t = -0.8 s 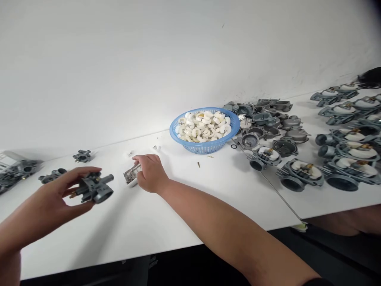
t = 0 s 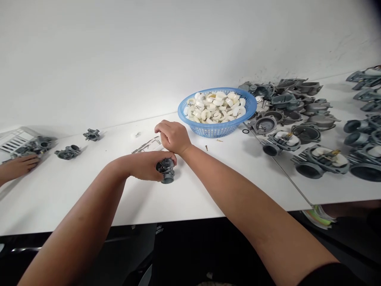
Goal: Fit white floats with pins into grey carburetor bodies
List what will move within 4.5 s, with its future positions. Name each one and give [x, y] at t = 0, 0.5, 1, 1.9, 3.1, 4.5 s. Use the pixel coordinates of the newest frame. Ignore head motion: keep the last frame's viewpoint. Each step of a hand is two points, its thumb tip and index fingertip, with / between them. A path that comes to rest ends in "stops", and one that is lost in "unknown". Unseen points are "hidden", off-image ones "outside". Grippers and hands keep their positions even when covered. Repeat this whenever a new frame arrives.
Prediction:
white plastic float: hidden hidden hidden [205, 104] [174, 166] [164, 156]
left hand: [159, 178]/[174, 166] [165, 174]/[178, 160] [177, 175]/[171, 154] [179, 176]/[176, 156] [173, 167]/[168, 161] [162, 163]/[161, 146]
right hand: [165, 132]/[156, 133] [166, 132]/[158, 134] [161, 130]/[153, 133] [207, 108]/[204, 106] [161, 160]/[162, 158] [171, 161]/[165, 158]

